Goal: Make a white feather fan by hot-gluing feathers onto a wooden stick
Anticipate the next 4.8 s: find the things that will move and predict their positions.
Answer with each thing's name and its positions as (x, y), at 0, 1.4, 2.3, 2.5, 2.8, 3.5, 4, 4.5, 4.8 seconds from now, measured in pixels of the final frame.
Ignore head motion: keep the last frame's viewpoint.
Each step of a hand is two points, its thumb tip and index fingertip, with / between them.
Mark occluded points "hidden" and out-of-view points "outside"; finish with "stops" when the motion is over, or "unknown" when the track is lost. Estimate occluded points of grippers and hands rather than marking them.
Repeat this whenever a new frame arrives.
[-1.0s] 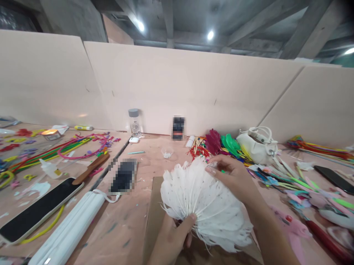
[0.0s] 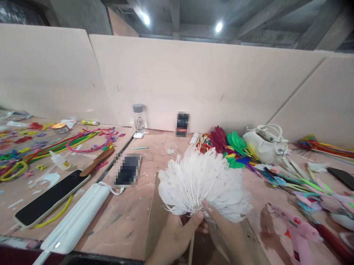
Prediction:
white feather fan with wooden handle: (200, 188) (195, 195) stops
left hand: (202, 208)/(202, 207) (194, 204)/(186, 191) (194, 202)/(186, 190) unknown
right hand: (202, 201)/(203, 197) (196, 209)/(195, 193) (197, 210)/(199, 192) (197, 212)/(199, 193) (196, 210)/(201, 194) (197, 211)/(200, 194) (198, 209)/(201, 192) (199, 212)/(199, 194) (199, 213)/(199, 194)

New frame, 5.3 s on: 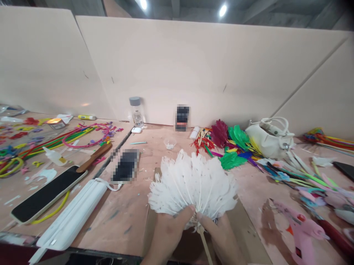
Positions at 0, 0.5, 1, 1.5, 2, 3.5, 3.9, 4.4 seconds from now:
white feather fan with wooden handle: (193, 189) (195, 189) (195, 190) (188, 185) (183, 184) (186, 192) stops
left hand: (194, 201)/(184, 186) (195, 202)/(186, 188) (197, 204)/(186, 190) (190, 200)/(181, 186) (185, 198)/(173, 184) (188, 208)/(178, 188) (186, 206)/(173, 188) (188, 210)/(173, 184)
right hand: (198, 209)/(202, 189) (197, 209)/(199, 193) (199, 209)/(199, 194) (194, 210)/(194, 214) (189, 215)/(186, 205) (189, 261)/(185, 248) outside/(186, 258) (190, 263)/(186, 252)

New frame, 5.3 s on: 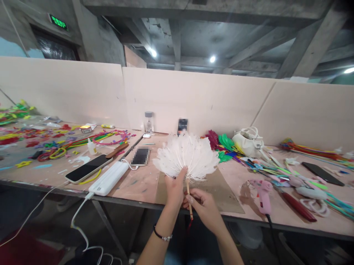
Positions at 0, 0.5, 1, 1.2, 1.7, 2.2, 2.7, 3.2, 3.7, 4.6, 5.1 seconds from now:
white feather fan with wooden handle: (186, 159) (187, 160) (190, 158) (186, 160) (187, 157) (189, 156) (187, 156) (186, 156) (182, 155) (173, 164) (179, 165)
left hand: (185, 167)/(178, 161) (186, 168)/(179, 161) (188, 168)/(184, 166) (186, 168)/(181, 165) (173, 164)/(174, 170) (160, 163)/(159, 162) (161, 165)/(158, 166) (173, 168)/(169, 168) (164, 170)/(165, 169) (176, 173)/(169, 166) (179, 174)/(175, 167)
right hand: (186, 195)/(183, 198) (186, 195)/(183, 199) (187, 194)/(182, 194) (185, 195)/(181, 195) (189, 189)/(186, 189) (191, 189)/(188, 189) (191, 189)/(188, 189) (190, 189)/(187, 189) (186, 186)/(182, 188) unknown

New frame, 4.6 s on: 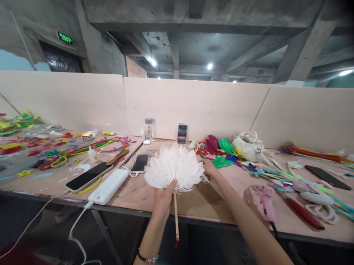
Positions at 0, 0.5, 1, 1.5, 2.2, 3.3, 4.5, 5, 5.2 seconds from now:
white feather fan with wooden handle: (174, 171) (179, 171) (187, 172) (190, 175) (179, 178) (190, 169) (198, 184) (198, 183) (196, 181)
single white feather: hidden (219, 146) (219, 144) (200, 148) (277, 164) (246, 163) (194, 158) (190, 149) hidden
left hand: (176, 179)/(170, 173) (180, 181)/(175, 173) (187, 186)/(185, 183) (187, 187)/(186, 186) (171, 200)/(179, 183) (181, 192)/(183, 181) (193, 186)/(191, 188) (193, 186)/(189, 194) (191, 184)/(188, 193)

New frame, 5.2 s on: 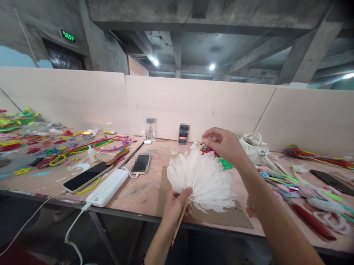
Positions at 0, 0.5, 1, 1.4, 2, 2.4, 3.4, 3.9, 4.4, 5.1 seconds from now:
white feather fan with wooden handle: (199, 184) (203, 187) (204, 188) (204, 188) (202, 185) (205, 188) (203, 185) (200, 183) (190, 184) (192, 184)
single white feather: hidden hidden hidden hidden hidden hidden hidden (202, 167) (228, 185) (194, 224)
left hand: (193, 187)/(190, 196) (197, 189)/(193, 199) (198, 191)/(194, 197) (196, 189)/(192, 199) (194, 188)/(191, 200) (196, 192)/(193, 201) (196, 190)/(193, 200) (197, 191)/(195, 197) (179, 185)/(169, 172) (196, 194)/(197, 199)
right hand: (203, 140)/(203, 140) (196, 161)/(195, 156) (190, 161)/(192, 163) (186, 161)/(187, 161) (191, 152)/(191, 149) (194, 166)/(190, 159) (218, 147)/(217, 143) (199, 167)/(204, 166) (227, 187)/(230, 186) (202, 241)/(196, 230)

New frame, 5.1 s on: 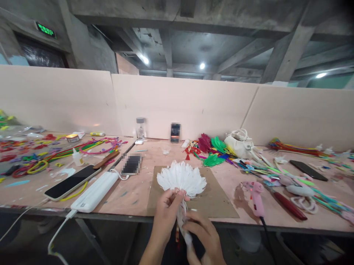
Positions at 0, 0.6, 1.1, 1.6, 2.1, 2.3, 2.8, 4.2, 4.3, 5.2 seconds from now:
single white feather: (184, 221) (198, 235) (181, 234) hidden hidden hidden hidden hidden hidden hidden
single white feather: hidden hidden hidden (191, 174) (180, 167) (179, 167) (177, 170) hidden hidden hidden
left hand: (185, 191)/(186, 197) (197, 233)/(198, 222) (191, 217)/(192, 205) (173, 193)/(175, 188) (183, 204)/(181, 200) (182, 203)/(182, 197) (182, 202)/(183, 197) (182, 203)/(182, 196) (183, 203)/(182, 196) (178, 189)/(176, 196)
right hand: (191, 236)/(185, 227) (205, 226)/(204, 230) (207, 215)/(201, 205) (189, 177)/(189, 178) (177, 177)/(177, 177) (176, 178)/(177, 178) (175, 172)/(177, 172) (183, 159)/(184, 159) (182, 160)/(184, 161) (199, 155)/(200, 156)

